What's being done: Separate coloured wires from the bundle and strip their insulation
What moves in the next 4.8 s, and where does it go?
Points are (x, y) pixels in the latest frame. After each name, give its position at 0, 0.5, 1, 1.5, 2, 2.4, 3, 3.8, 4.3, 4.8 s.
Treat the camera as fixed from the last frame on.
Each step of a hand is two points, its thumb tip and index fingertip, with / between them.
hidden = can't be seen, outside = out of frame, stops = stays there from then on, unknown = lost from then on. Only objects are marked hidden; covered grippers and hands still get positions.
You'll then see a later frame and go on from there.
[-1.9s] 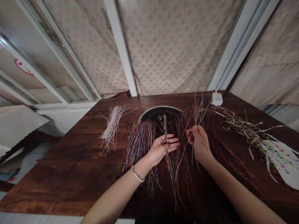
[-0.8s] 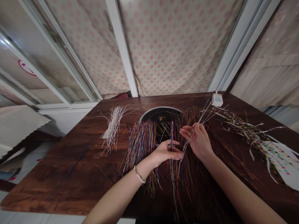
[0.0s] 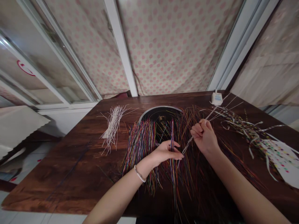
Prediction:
bunch of coloured wires: (172, 149) (172, 149) (165, 145) (166, 145) (169, 142) (174, 144) (171, 145) (171, 146) (170, 145) (168, 144)
bunch of white wires: (201, 126) (215, 120) (207, 129) (177, 142) (176, 144) (179, 141) (182, 140) (182, 140) (181, 140) (184, 139)
left hand: (184, 157)/(180, 147) (183, 158)/(179, 149) (176, 144)/(172, 140) (170, 137)/(171, 139) (170, 134)/(170, 136) (176, 140)/(180, 139) (173, 139)/(177, 138) stops
right hand: (204, 119)/(203, 124) (218, 111)/(219, 117) (198, 120)/(204, 124) (172, 148)/(171, 149) (167, 149)/(175, 155) (171, 145)/(176, 150) (173, 143)/(173, 145) (173, 143)/(172, 146) (174, 144)/(173, 146) (175, 142)/(175, 144)

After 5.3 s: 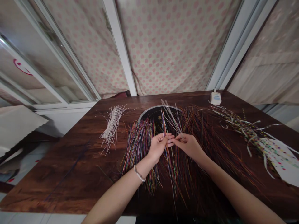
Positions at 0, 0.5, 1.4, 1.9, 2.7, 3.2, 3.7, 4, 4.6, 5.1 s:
bunch of white wires: (182, 137) (178, 140) (185, 136) (186, 136) (185, 136) (183, 137) (197, 129) (196, 129) (181, 137) (176, 143)
left hand: (171, 136)/(172, 135) (170, 135)/(171, 134) (175, 141)/(174, 142) (176, 142)/(174, 145) (176, 141)/(175, 144) (175, 141)/(174, 143) (177, 143)/(175, 145) (173, 139)/(171, 140) (166, 134)/(165, 134) (169, 134)/(167, 136)
right hand: (174, 141)/(175, 142) (171, 145)/(170, 148) (175, 135)/(174, 137) (174, 136)/(174, 137) (175, 136)/(175, 137) (174, 138)/(173, 139) (188, 127)/(188, 128) (192, 129)/(193, 130) (174, 138)/(174, 140) (168, 148)/(166, 149)

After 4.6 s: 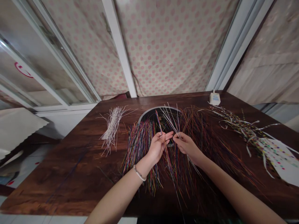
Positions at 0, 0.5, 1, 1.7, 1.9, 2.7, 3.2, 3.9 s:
bunch of coloured wires: (164, 141) (167, 141) (170, 144) stops
bunch of white wires: (180, 138) (176, 144) (179, 142) (180, 141) stops
left hand: (166, 135)/(165, 135) (168, 135)/(167, 137) (171, 138)/(172, 140) (171, 138)/(173, 139) (171, 138)/(173, 139) (170, 137)/(170, 137) (171, 138)/(172, 138) (172, 137)/(174, 140)
right hand: (173, 138)/(174, 141) (168, 148)/(166, 150) (171, 142)/(167, 145) (172, 142)/(170, 145) (171, 142)/(170, 145) (172, 142)/(171, 144) (172, 141)/(172, 144) (173, 144)/(173, 146)

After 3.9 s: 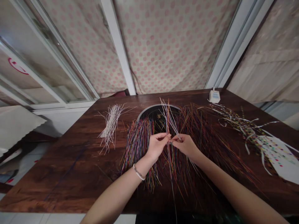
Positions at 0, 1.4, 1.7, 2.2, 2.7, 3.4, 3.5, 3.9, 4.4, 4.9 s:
bunch of coloured wires: (168, 140) (164, 144) (164, 144) (164, 145) (163, 144) (162, 141) (162, 141) (162, 143) (160, 141) (158, 141)
bunch of white wires: (180, 138) (184, 134) (182, 134) (185, 132) (187, 130) (180, 135) (180, 135) (183, 133) (180, 136) (176, 141)
single thin wire: hidden hidden hidden hidden hidden (179, 118) (179, 121) (179, 116) (171, 124) (161, 124)
left hand: (171, 135)/(173, 138) (174, 140)/(178, 142) (175, 141)/(175, 144) (174, 139)/(177, 142) (175, 140)/(178, 141) (174, 140)/(173, 142) (174, 140)/(173, 141) (175, 141)/(176, 142) (172, 137)/(172, 136) (168, 134)/(168, 137)
right hand: (172, 142)/(172, 144) (175, 133)/(176, 135) (174, 135)/(175, 137) (178, 132)/(178, 134) (180, 130)/(182, 132) (173, 137)/(175, 138) (173, 138)/(175, 139) (176, 135)/(176, 137) (174, 140)/(174, 141) (174, 146)/(174, 147)

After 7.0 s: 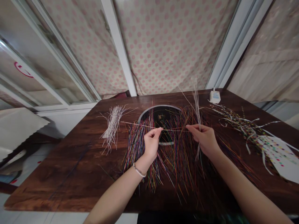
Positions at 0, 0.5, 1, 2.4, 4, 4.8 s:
bunch of white wires: (200, 128) (198, 127) (206, 126) (215, 125) hidden (175, 141)
right hand: (188, 127)/(188, 129) (187, 129)/(189, 132) (194, 125)/(195, 127) (201, 122)/(204, 126) unknown

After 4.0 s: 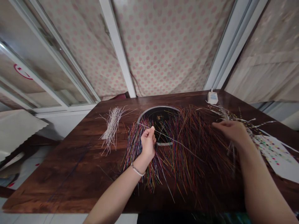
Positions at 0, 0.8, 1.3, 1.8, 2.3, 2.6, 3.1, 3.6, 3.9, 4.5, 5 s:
bunch of coloured wires: (153, 142) (157, 141) (163, 142) (167, 145) (167, 145) (167, 145) (168, 144) (165, 144) (166, 143) (172, 147) (173, 146)
bunch of white wires: hidden (174, 141) (183, 133) (183, 135) (183, 136) (183, 136) (186, 134) (192, 131) (199, 126) (184, 135) (184, 135)
left hand: (154, 128)/(152, 136) (164, 131)/(163, 137) (168, 135)/(160, 123) (177, 144)/(170, 130) (176, 142)/(170, 129) (176, 142)/(171, 129) (173, 137)/(175, 139) (169, 134)/(167, 137) (169, 134)/(170, 138) (174, 140)/(176, 141) (175, 141)/(176, 141)

